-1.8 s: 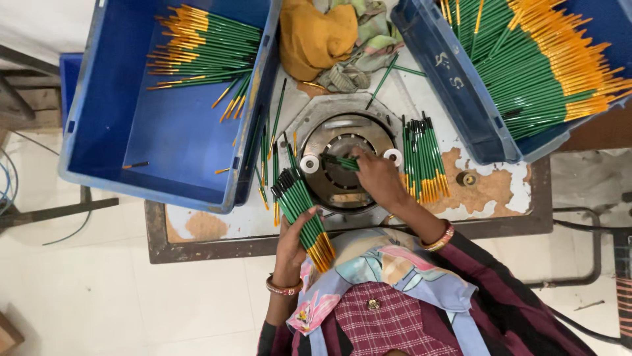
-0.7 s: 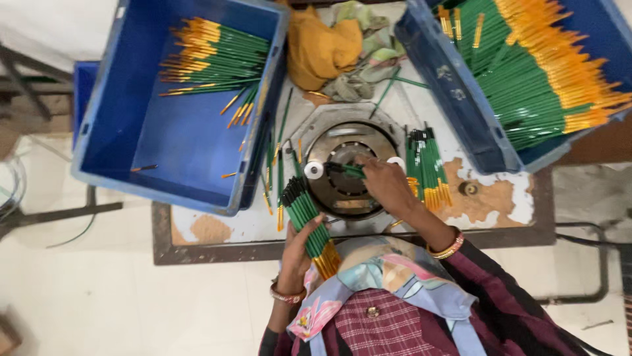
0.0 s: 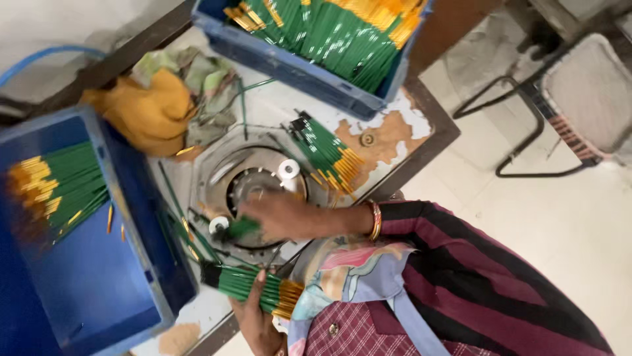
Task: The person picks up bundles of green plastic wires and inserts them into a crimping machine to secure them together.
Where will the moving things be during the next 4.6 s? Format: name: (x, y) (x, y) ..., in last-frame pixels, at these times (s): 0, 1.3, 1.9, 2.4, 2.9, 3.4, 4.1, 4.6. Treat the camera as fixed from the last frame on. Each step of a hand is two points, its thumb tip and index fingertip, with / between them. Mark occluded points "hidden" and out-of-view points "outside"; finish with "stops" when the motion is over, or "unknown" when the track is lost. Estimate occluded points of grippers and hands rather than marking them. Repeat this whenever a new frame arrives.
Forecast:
large bundle of green brushes with orange tips: (251, 286) (253, 274) (248, 286) (245, 278) (243, 282) (238, 279) (243, 274) (247, 285)
small bundle of green brushes with orange tips: (259, 223) (270, 201) (278, 231) (266, 198) (264, 196) (276, 194) (264, 195) (279, 231)
left hand: (261, 282)/(251, 275) (247, 263)/(246, 257) (262, 274)/(252, 262) (241, 266)/(242, 259) (243, 269)/(237, 263) (237, 262)/(232, 260) (243, 261)/(244, 256) (258, 273)/(251, 259)
right hand: (259, 226)/(245, 215) (268, 208)/(252, 192) (262, 253)/(266, 236) (264, 208)/(245, 194) (259, 207)/(248, 193) (263, 208)/(263, 190) (263, 206)/(248, 191) (260, 251)/(255, 236)

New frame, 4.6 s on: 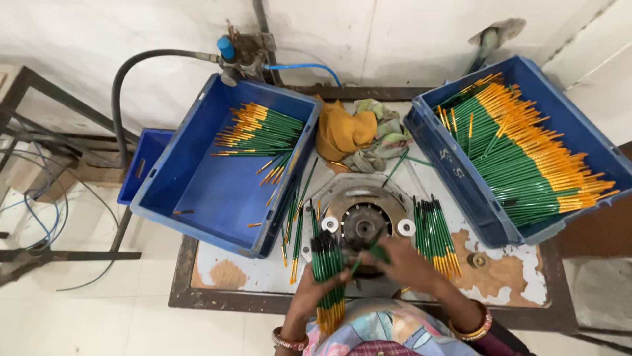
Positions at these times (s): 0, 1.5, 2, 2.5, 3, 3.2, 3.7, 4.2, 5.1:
small bundle of green brushes with orange tips: (387, 258) (389, 232) (378, 233) (373, 260) (383, 229) (382, 231) (378, 232) (389, 233) (382, 243)
left hand: (345, 278)/(344, 264) (332, 264)/(328, 262) (331, 263)/(329, 261) (347, 281)/(343, 268) (337, 268)/(333, 262) (337, 268)/(330, 266) (337, 274)/(333, 263) (336, 267)/(331, 263) (345, 279)/(338, 268)
right hand: (364, 260)/(364, 249) (375, 238)/(379, 219) (369, 236)/(368, 217) (356, 257)/(359, 240) (377, 235)/(373, 212) (372, 236)/(370, 213) (367, 239)/(369, 216) (376, 235)/(375, 216) (360, 248)/(366, 226)

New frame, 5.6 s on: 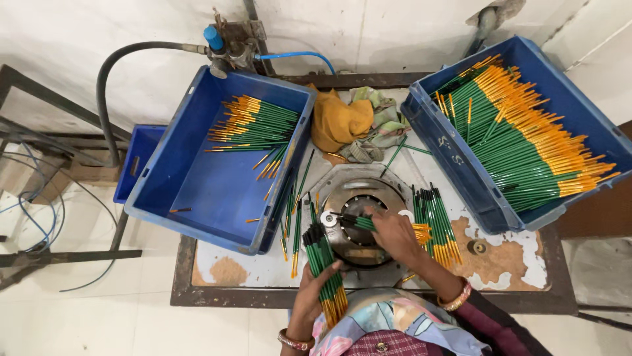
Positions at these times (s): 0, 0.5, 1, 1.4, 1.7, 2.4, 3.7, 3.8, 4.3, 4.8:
large bundle of green brushes with orange tips: (324, 271) (321, 269) (335, 268) (327, 268) (324, 268) (326, 272) (308, 274) (293, 261) (307, 284) (311, 283)
small bundle of green brushes with orange tips: (381, 225) (377, 230) (373, 259) (386, 226) (383, 229) (383, 229) (384, 248) (382, 259) (396, 259) (521, 164)
left hand: (338, 266)/(331, 260) (332, 264)/(331, 260) (353, 279)/(349, 266) (339, 261)/(334, 259) (336, 262)/(329, 259) (338, 264)/(332, 261) (323, 269)/(319, 260) (306, 256)/(299, 251) (314, 281)/(310, 267) (319, 275)/(315, 264)
right hand: (373, 232)/(369, 209) (366, 234)/(366, 210) (352, 266)/(362, 254) (377, 234)/(374, 209) (373, 236)/(368, 209) (371, 231)/(371, 211) (369, 244)/(368, 242) (368, 262)/(367, 260) (377, 264)/(381, 264) (508, 176)/(508, 151)

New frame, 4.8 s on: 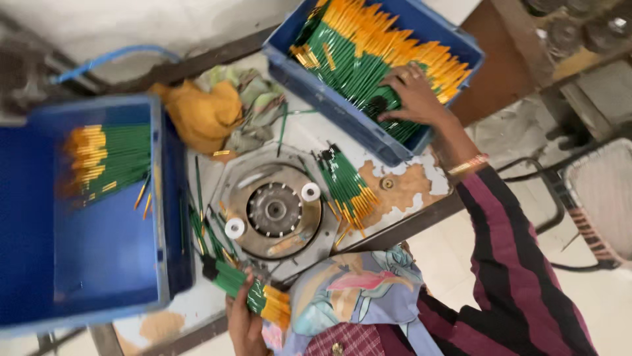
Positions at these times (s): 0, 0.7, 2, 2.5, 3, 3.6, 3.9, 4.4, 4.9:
large bundle of green brushes with orange tips: (245, 291) (271, 263) (244, 280) (250, 279) (244, 272) (250, 280) (250, 278) (244, 274) (247, 280)
small bundle of green brushes with orange tips: hidden (297, 232) (283, 195) (292, 212) (288, 198) (287, 195) (300, 216) (296, 199) (293, 201)
left hand: (249, 280)/(243, 269) (289, 268)/(278, 249) (247, 274)/(246, 268) (270, 276)/(261, 261) (258, 274)/(253, 265) (262, 278)/(257, 268) (270, 277)/(259, 262) (256, 274)/(251, 264) (257, 274)/(255, 267)
right hand: (390, 108)/(381, 82) (300, 235)/(291, 229) (273, 208)/(280, 203) (280, 225)/(283, 224) (276, 205)/(282, 198) (278, 205)/(280, 203) (281, 226)/(282, 224) (295, 207)/(288, 194) (285, 208)/(277, 201)

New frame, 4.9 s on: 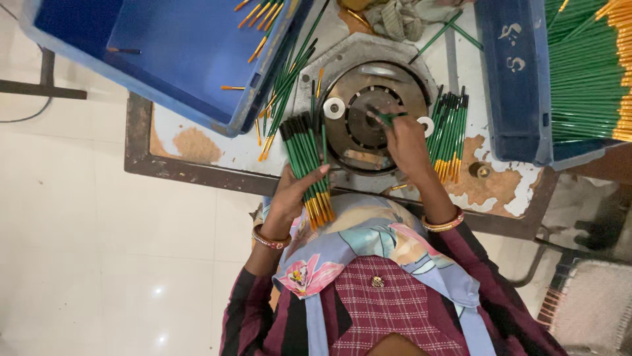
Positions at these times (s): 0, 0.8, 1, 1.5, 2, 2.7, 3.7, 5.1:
small bundle of green brushes with orange tips: (398, 123) (396, 130) (390, 130) (402, 141) (395, 127) (397, 125) (395, 129) (385, 134)
right hand: (385, 125)/(382, 112) (385, 134)/(386, 119) (382, 135)/(383, 119) (385, 134)/(383, 131) (385, 133)/(393, 131) (382, 130)/(389, 124) (387, 134)/(389, 116) (377, 140)/(387, 121)

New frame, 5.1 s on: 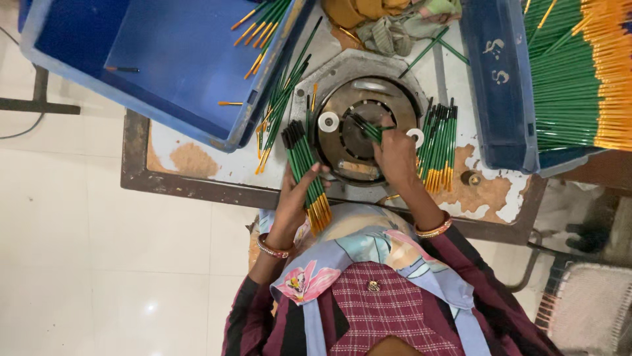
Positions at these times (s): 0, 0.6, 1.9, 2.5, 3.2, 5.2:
large bundle of green brushes with orange tips: (306, 175) (327, 182) (324, 180) (310, 177) (305, 190) hidden
small bundle of green brushes with orange tips: (383, 137) (371, 177) (376, 172) (387, 136) (474, 118) hidden
left hand: (317, 168)/(314, 159) (342, 191)/(338, 175) (342, 186)/(338, 178) (321, 172)/(318, 162) (313, 184)/(309, 170) (409, 232)/(409, 222)
right hand: (375, 143)/(384, 125) (352, 181)/(355, 161) (349, 177)/(366, 163) (383, 142)/(387, 124) (475, 99)/(477, 75) unknown

